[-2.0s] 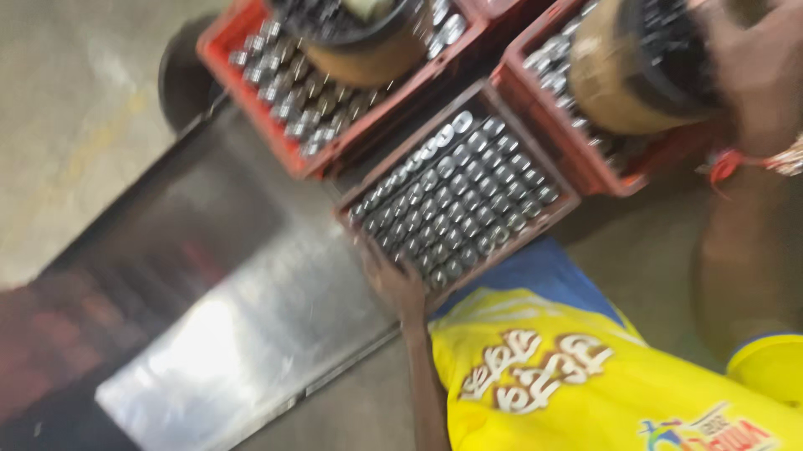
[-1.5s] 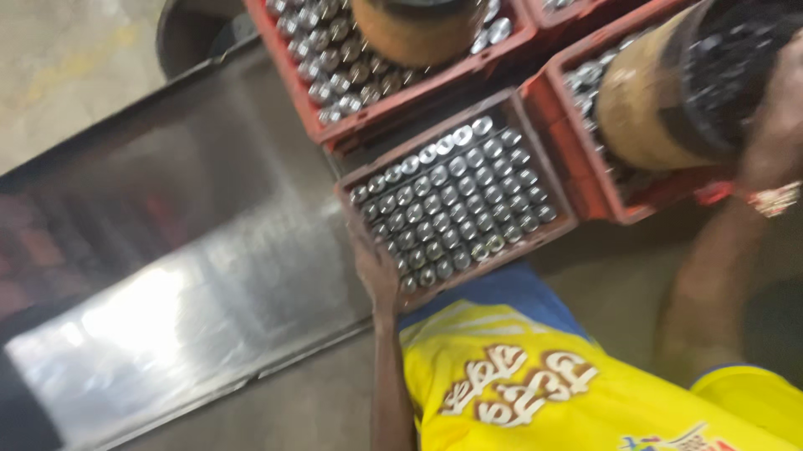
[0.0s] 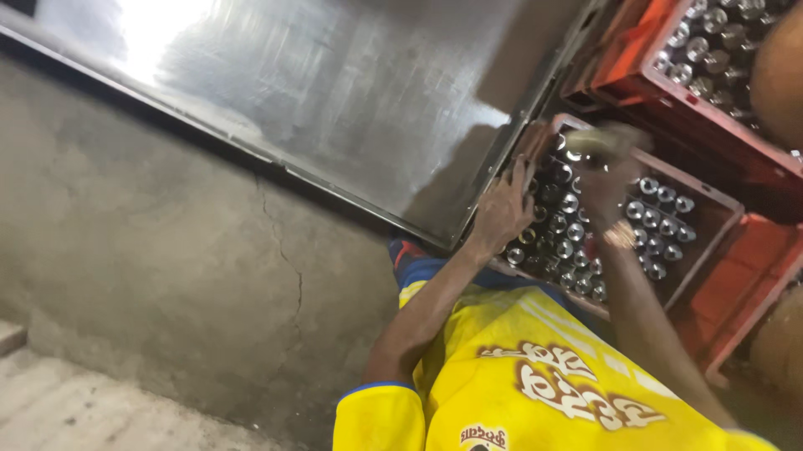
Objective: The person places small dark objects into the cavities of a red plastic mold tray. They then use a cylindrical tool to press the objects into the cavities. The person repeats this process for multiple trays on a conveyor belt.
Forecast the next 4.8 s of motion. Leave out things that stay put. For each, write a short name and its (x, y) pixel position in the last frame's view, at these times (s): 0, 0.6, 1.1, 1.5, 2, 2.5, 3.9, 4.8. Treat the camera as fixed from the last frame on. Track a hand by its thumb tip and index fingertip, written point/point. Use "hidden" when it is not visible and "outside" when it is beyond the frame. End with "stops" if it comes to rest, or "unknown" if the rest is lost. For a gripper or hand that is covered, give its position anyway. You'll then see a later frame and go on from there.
pale cylindrical pressing tool: (595, 142) (600, 154) (607, 166) (673, 189) (681, 203) (737, 220) (737, 252) (719, 233)
left hand: (530, 201)/(516, 153) (531, 198)/(516, 156) (528, 199)/(513, 159) (527, 201)/(514, 163) stops
right hand: (583, 151)/(609, 128) (610, 155)/(640, 139) (616, 162)/(641, 156) (654, 175)/(681, 175) (683, 198)/(711, 194) (734, 204)/(753, 211) (731, 247)/(775, 247) (700, 218)/(722, 219)

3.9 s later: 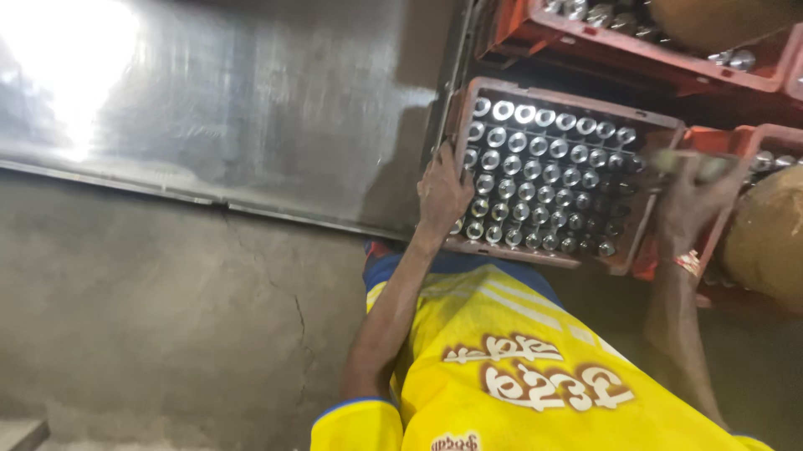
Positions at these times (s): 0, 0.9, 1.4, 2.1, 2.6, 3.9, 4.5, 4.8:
pale cylindrical pressing tool: (690, 165) (664, 152) (581, 142) (559, 129) (499, 119) (579, 164) (628, 192) (661, 198)
left hand: (468, 172)/(448, 142) (467, 172)/(447, 142) (472, 172)/(449, 142) (474, 165)/(454, 138) (480, 170)/(453, 136) (470, 185)/(449, 173) stops
right hand: (684, 163)/(725, 151) (642, 142)/(664, 138) (579, 140)/(601, 127) (527, 127)/(545, 114) (497, 112)/(512, 100) (563, 163)/(587, 151) (595, 181)/(618, 172) (629, 187)/(651, 184)

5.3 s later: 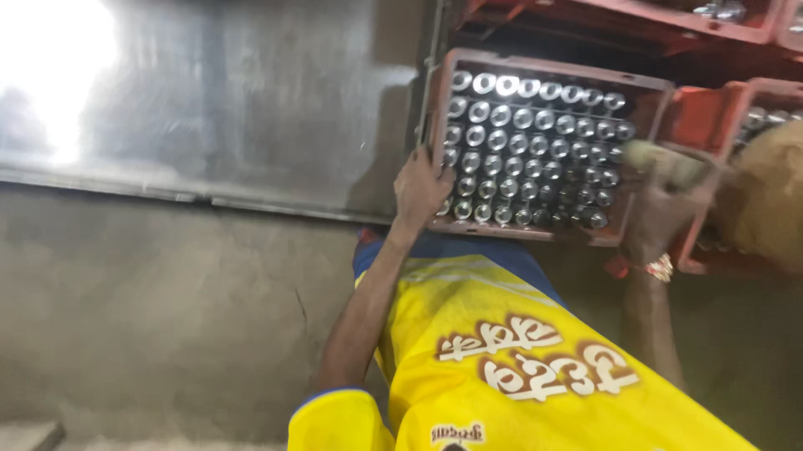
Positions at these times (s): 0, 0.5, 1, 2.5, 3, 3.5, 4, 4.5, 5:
pale cylindrical pressing tool: (662, 163) (663, 158) (642, 185) (546, 154) (484, 168) (502, 149) (496, 188) (514, 188) (581, 202)
left hand: (451, 167)/(429, 153) (450, 170)/(430, 154) (447, 169)/(427, 155) (455, 164)/(435, 149) (455, 152)/(440, 148) (445, 153)/(444, 133) (451, 147)/(442, 136) (462, 139)/(439, 144) (456, 141)/(435, 146)
right hand: (638, 152)/(664, 147) (657, 149)/(677, 147) (640, 180)/(658, 175) (530, 160)/(549, 144) (487, 158)/(501, 140) (482, 149)/(495, 135) (487, 182)/(502, 163) (506, 199)/(521, 178) (556, 198)/(576, 183)

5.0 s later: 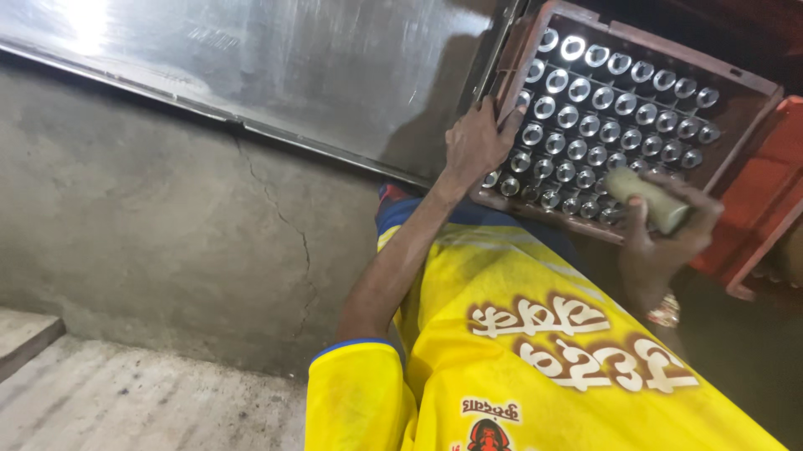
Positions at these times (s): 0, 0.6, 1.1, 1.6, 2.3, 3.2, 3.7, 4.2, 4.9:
pale cylindrical pressing tool: (647, 200) (670, 207) (650, 209) (691, 219) (695, 218) (656, 235) (680, 244) (603, 222) (564, 212)
right hand: (621, 192)/(646, 180) (648, 197)/(674, 194) (666, 205)/(691, 199) (690, 213)/(719, 215) (684, 210)/(712, 208) (659, 232)/(680, 230) (658, 227)/(680, 226) (606, 220)/(623, 214) (563, 213)/(584, 197)

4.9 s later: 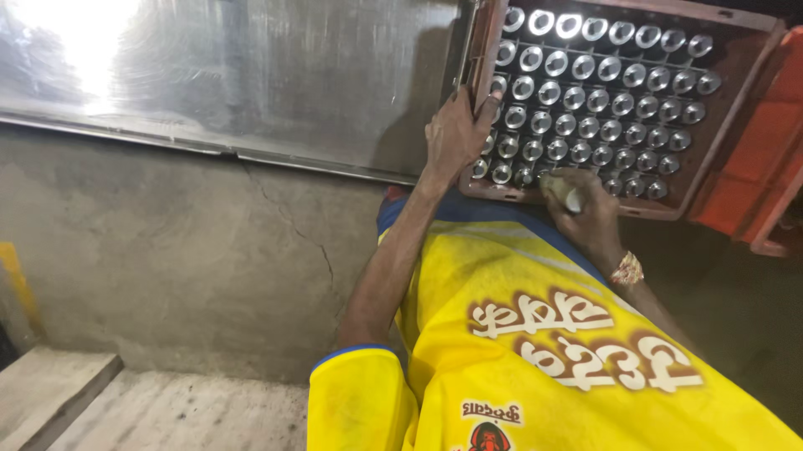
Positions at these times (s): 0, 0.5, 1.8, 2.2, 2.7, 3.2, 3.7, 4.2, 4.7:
pale cylindrical pressing tool: (562, 192) (551, 172) (574, 169) (710, 206) (627, 187) hidden hidden hidden hidden
left hand: (498, 95)/(474, 103) (501, 88)/(476, 95) (485, 96)/(462, 97) (459, 101)/(439, 93) (443, 94)/(435, 93) (458, 94)/(424, 88) (495, 33)/outside (515, 19)/outside (509, 29)/(500, 6)
right hand: (562, 193)/(581, 173) (534, 182)/(547, 160) (550, 172)/(565, 158) (692, 194)/(711, 193) (615, 197)/(638, 173) outside (570, 40)/(591, 3) (523, 39)/outside (541, 15)/outside

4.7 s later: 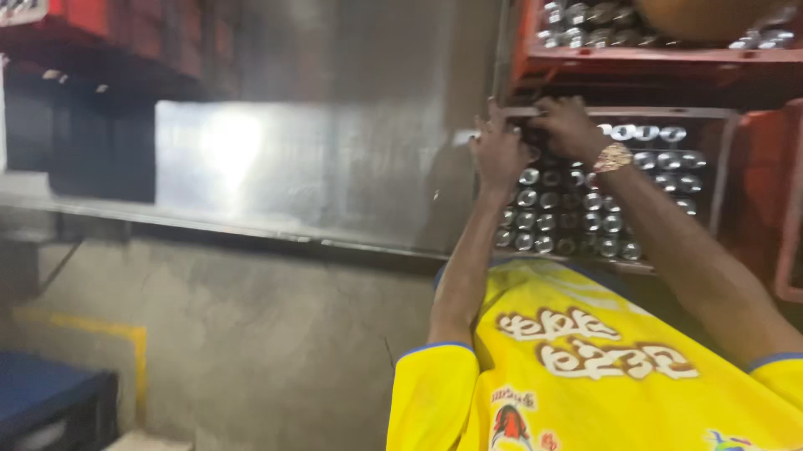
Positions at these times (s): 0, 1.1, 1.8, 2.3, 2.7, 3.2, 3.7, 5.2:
left hand: (525, 149)/(517, 136) (535, 140)/(545, 126) (538, 134)/(539, 114) (568, 138)/(565, 114) (500, 164)/(475, 152) (493, 176)/(477, 174) (570, 165)/(586, 150) (585, 153)/(586, 141)
right hand: (548, 138)/(521, 118) (567, 145)/(592, 125) (594, 153)/(612, 138) (571, 153)/(585, 124) (618, 124)/(643, 98) (608, 130)/(625, 122) (597, 163)/(619, 141) (602, 169)/(608, 158)

